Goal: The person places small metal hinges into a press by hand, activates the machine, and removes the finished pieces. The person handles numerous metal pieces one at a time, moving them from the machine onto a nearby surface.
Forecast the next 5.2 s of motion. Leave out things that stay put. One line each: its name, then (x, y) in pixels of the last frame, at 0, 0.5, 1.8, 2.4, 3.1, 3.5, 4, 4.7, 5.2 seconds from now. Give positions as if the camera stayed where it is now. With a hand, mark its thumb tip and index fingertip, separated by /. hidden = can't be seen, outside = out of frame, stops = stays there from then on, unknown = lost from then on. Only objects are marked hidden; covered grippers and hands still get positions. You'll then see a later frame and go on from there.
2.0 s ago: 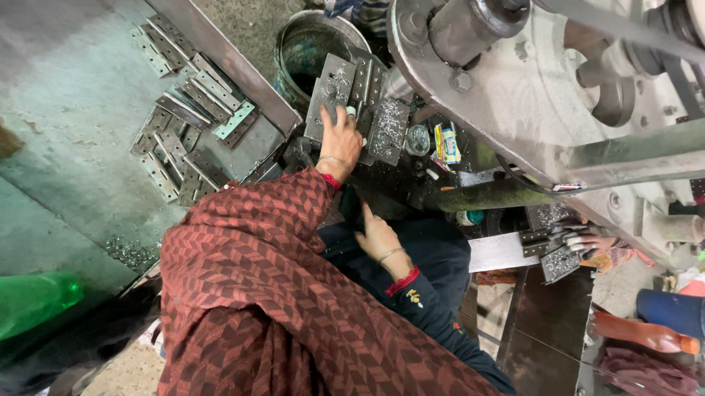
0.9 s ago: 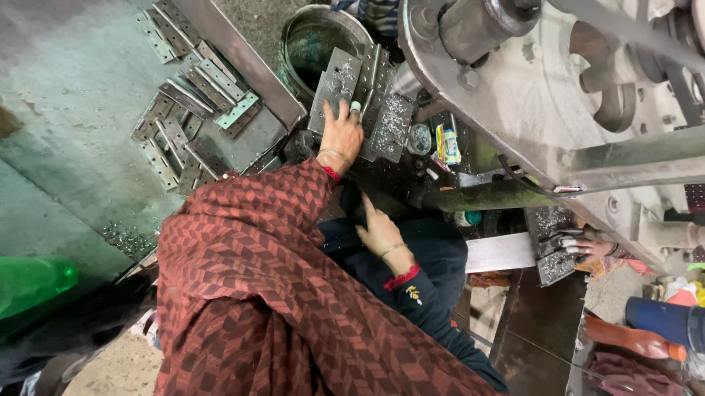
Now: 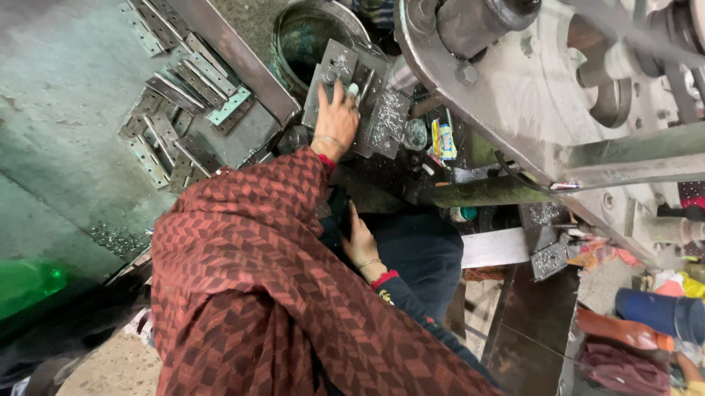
steel hinge: (365, 88) (366, 82) (355, 122) (382, 146) (356, 118) (356, 110) (360, 96) (361, 82) (366, 87)
black machine lever handle: (340, 209) (342, 205) (347, 201) (349, 196) (349, 196) (336, 214) (337, 211) (340, 205) (338, 211)
left hand: (356, 117)/(353, 104) (358, 117)/(356, 96) (341, 153)/(343, 139) (361, 133)/(360, 122) (350, 146)/(346, 129) (346, 140)/(343, 127) (351, 122)/(349, 107) (350, 126)/(347, 113) (352, 122)/(351, 101)
right hand: (342, 236)/(353, 200) (345, 233)/(356, 198) (348, 227)/(359, 189) (386, 165)/(400, 150) (357, 175)/(362, 150) (337, 242)/(351, 207) (336, 236)/(349, 202) stops

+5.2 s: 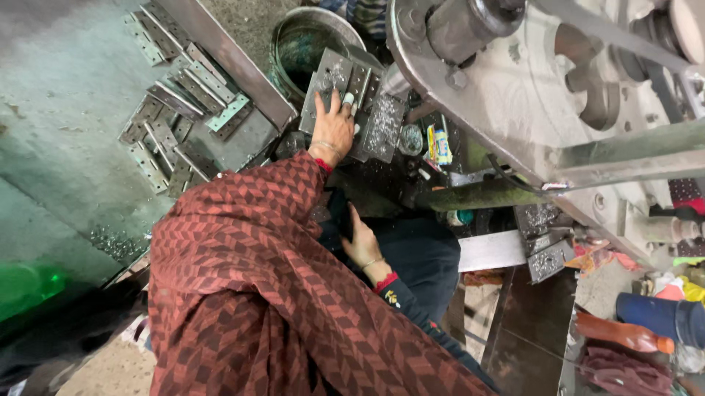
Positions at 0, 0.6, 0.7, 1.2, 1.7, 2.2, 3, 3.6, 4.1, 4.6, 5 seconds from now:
steel hinge: (227, 113) (227, 113) (227, 113) (227, 113) (227, 113) (227, 113) (198, 99) (326, 115) (350, 124) (351, 121) (357, 114)
black machine lever handle: (340, 211) (338, 212) (340, 213) (346, 202) (347, 201) (349, 202) (349, 203) (349, 200) stops
left hand: (352, 124)/(350, 103) (351, 121)/(348, 101) (353, 121)/(348, 101) (274, 82)/(257, 56) (224, 112)/(223, 112) (214, 113)/(211, 105) (176, 89)/(169, 76) (305, 108)/(313, 87) (342, 147)/(343, 130) (349, 160)/(353, 141) (350, 150)/(354, 136)
right hand: (343, 237)/(352, 200) (341, 238)/(350, 203) (341, 238)/(352, 203) (351, 221)/(355, 191) (350, 224)/(355, 194) (352, 224)/(357, 194) (352, 227)/(355, 197) (352, 223)/(357, 195) (352, 222)/(358, 192) stops

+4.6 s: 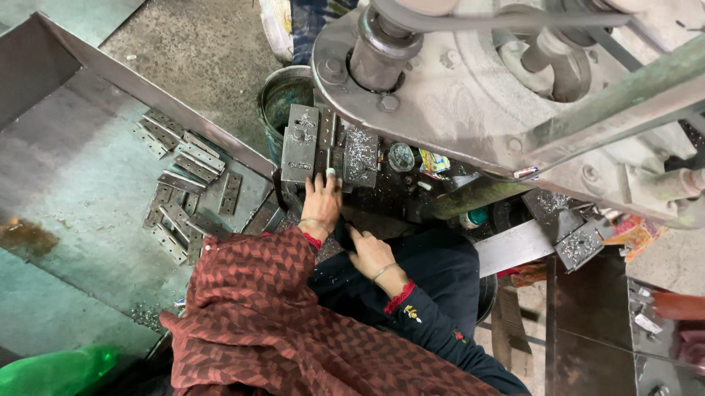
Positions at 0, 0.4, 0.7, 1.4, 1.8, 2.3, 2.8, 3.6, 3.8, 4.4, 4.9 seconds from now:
steel hinge: (328, 161) (333, 153) (327, 154) (331, 147) (330, 141) (329, 137) (330, 141) stops
left hand: (337, 195)/(337, 177) (336, 187)/(337, 172) (328, 185)/(327, 174) (328, 171)/(322, 172) (327, 170)/(323, 163) (329, 164)/(325, 157) (327, 167)/(323, 158) (330, 168)/(327, 164) stops
right hand: (351, 255)/(349, 223) (353, 252)/(352, 221) (350, 257)/(350, 225) (350, 265)/(350, 230) (350, 261)/(349, 225) (348, 269)/(347, 228) (348, 272)/(347, 233) (351, 270)/(350, 231) (354, 265)/(353, 226) (350, 271)/(350, 233) (357, 262)/(353, 224)

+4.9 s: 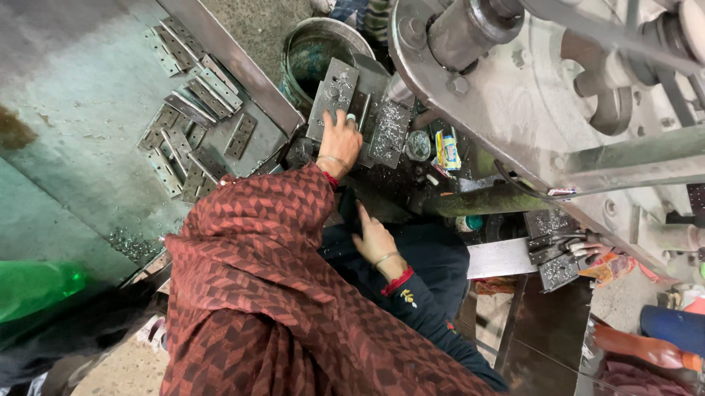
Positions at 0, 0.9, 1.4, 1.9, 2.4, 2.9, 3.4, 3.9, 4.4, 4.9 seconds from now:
steel hinge: (363, 111) (363, 103) (368, 95) (364, 108) (359, 143) (361, 149) (386, 151) (358, 133) (356, 127) (358, 120)
left hand: (356, 139)/(350, 136) (352, 133)/(349, 124) (356, 127)/(355, 112) (354, 142)/(350, 131) (346, 170)/(345, 154) (351, 154)/(352, 144) (361, 138)/(365, 128) (354, 155)/(348, 143) (348, 149)/(347, 135) (347, 143)/(347, 128)
right hand: (355, 239)/(360, 200) (344, 248)/(352, 212) (340, 247)/(350, 212) (354, 242)/(358, 201) (354, 243)/(360, 204) (351, 239)/(362, 202) (392, 169)/(401, 161) (360, 174)/(363, 151) (355, 240)/(367, 208) (351, 241)/(365, 202)

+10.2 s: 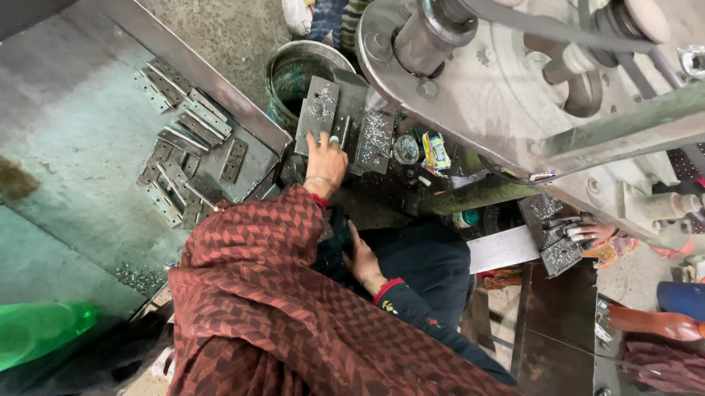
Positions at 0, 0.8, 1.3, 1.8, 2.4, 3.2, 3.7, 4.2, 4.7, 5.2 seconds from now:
steel hinge: (345, 131) (346, 124) (346, 123) (350, 117) (351, 110) stops
steel hinge: (173, 183) (173, 183) (173, 183) (173, 183) (173, 183) (173, 183) (166, 183) (185, 199) (210, 131) (357, 151)
left hand: (342, 159)/(338, 159) (337, 151)/(335, 150) (339, 149)/(335, 147) (343, 142)/(339, 141) (347, 143)/(340, 135) (279, 141)/(270, 122) (199, 210)/(187, 199) (199, 209)/(166, 190) (220, 144)/(199, 120) (350, 182)/(349, 167)
right hand: (344, 256)/(353, 220) (350, 251)/(357, 216) (345, 255)/(354, 220) (353, 250)/(359, 213) (355, 248)/(359, 211) (347, 241)/(351, 210) (344, 241)/(348, 209) (349, 245)/(354, 212) stops

